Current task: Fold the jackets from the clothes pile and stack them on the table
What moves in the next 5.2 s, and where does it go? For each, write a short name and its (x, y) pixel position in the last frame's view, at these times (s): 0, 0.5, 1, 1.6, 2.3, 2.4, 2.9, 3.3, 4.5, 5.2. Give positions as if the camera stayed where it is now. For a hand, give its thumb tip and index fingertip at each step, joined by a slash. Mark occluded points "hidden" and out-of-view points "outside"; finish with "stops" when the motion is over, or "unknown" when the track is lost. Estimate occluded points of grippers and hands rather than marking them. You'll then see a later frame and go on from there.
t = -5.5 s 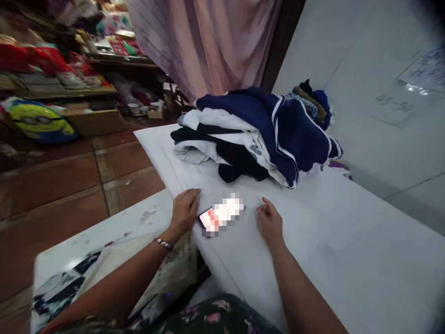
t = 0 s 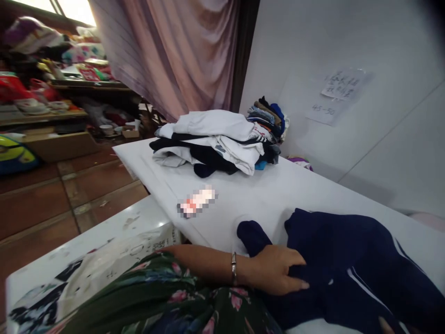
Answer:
navy jacket with white trim: (351, 269) (298, 249) (297, 244) (289, 236) (302, 241) (319, 234) outside (339, 233) (329, 250) (309, 246)
left hand: (307, 280)/(310, 274) (254, 194)/(251, 193) (298, 253)/(300, 236) (301, 220)/(293, 219) (333, 220)/(321, 207) (352, 205)/(335, 186) (413, 153)/(407, 115) (294, 200)/(299, 197) (314, 196)/(307, 194) (300, 191)/(293, 188)

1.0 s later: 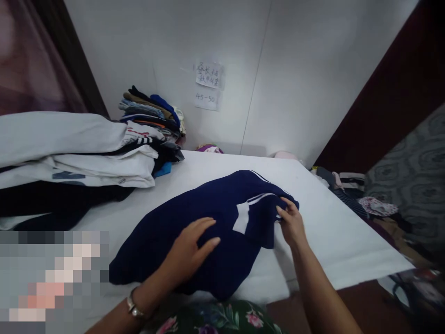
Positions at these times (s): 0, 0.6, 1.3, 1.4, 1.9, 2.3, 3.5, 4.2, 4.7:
navy jacket with white trim: (216, 227) (206, 227) (211, 226) (214, 214) (269, 166) (230, 201) (242, 210) (232, 217) (225, 211)
left hand: (215, 237)/(215, 219) (203, 209)/(202, 211) (214, 198)/(209, 190) (214, 181)/(206, 169) (198, 132)/(191, 100) (187, 198)/(193, 191) (219, 178)/(215, 178) (208, 180)/(203, 179) (184, 159)/(177, 159)
right hand: (275, 208)/(279, 199) (268, 229)/(274, 209) (303, 187)/(303, 187) (324, 176)/(324, 175) (443, 74)/(434, 54) (254, 136)/(251, 129) (274, 204)/(273, 200) (289, 203)/(293, 193) (297, 217)/(295, 217)

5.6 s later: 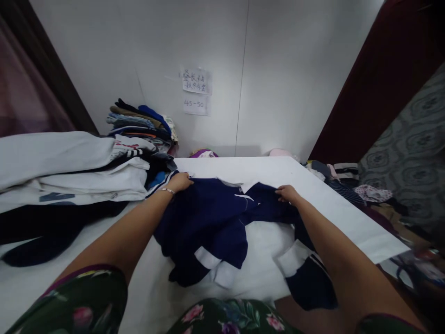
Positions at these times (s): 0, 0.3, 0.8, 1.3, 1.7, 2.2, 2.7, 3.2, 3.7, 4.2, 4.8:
navy jacket with white trim: (219, 218) (230, 192) (239, 186) (250, 180) (233, 221) (231, 224) (230, 227) (230, 229) (231, 220) (231, 213) (232, 218)
left hand: (195, 183)/(190, 184) (173, 133)/(170, 134) unknown
right hand: (271, 191)/(275, 191) (306, 149)/(309, 149) unknown

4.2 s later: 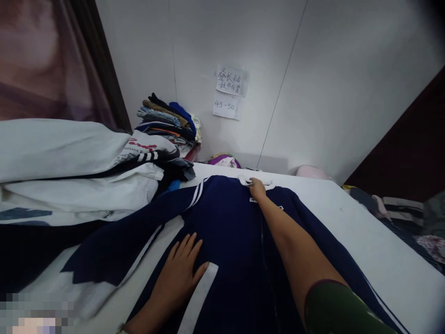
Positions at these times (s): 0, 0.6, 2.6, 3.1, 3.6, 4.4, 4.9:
navy jacket with white trim: (257, 258) (258, 270) hidden (272, 330) (269, 321) outside outside
right hand: (253, 187)/(250, 181) (247, 213)/(246, 204) unknown

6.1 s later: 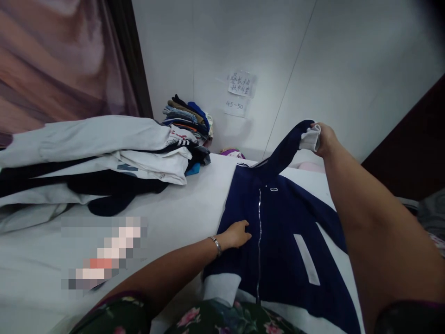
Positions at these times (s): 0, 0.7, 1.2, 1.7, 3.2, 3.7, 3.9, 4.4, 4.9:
navy jacket with white trim: (268, 241) (271, 247) (271, 234) (270, 235) (263, 239) (263, 238) (263, 240) (251, 235) (251, 238)
left hand: (250, 235)/(250, 225) (248, 212)/(248, 203) (231, 198)/(233, 196) (227, 208)/(230, 200) (223, 205)/(222, 208) (225, 205)/(222, 208) (228, 208)/(221, 207) (216, 204)/(212, 196) (213, 214)/(202, 202)

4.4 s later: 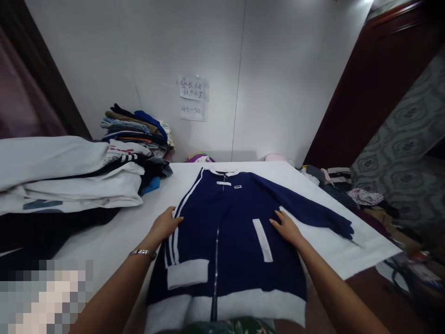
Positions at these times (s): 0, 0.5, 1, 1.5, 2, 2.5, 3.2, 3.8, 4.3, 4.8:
navy jacket with white trim: (226, 237) (226, 240) (226, 238) (223, 242) (225, 237) (225, 237) (224, 238) (221, 233) (222, 235) (228, 246)
left hand: (184, 217)/(178, 210) (180, 228)/(166, 219) (200, 281)/(203, 270) (195, 271)/(196, 274) (196, 260)/(198, 240) (182, 245)/(182, 235) (169, 247)/(168, 237) unknown
right hand: (272, 219)/(276, 211) (285, 232)/(281, 223) (236, 225)/(232, 217) (215, 219)/(214, 209) (249, 207)/(247, 200) (255, 209)/(251, 206) (219, 199)/(221, 193) (330, 214)/(339, 216) (331, 200)/(334, 201) (257, 226)/(252, 215)

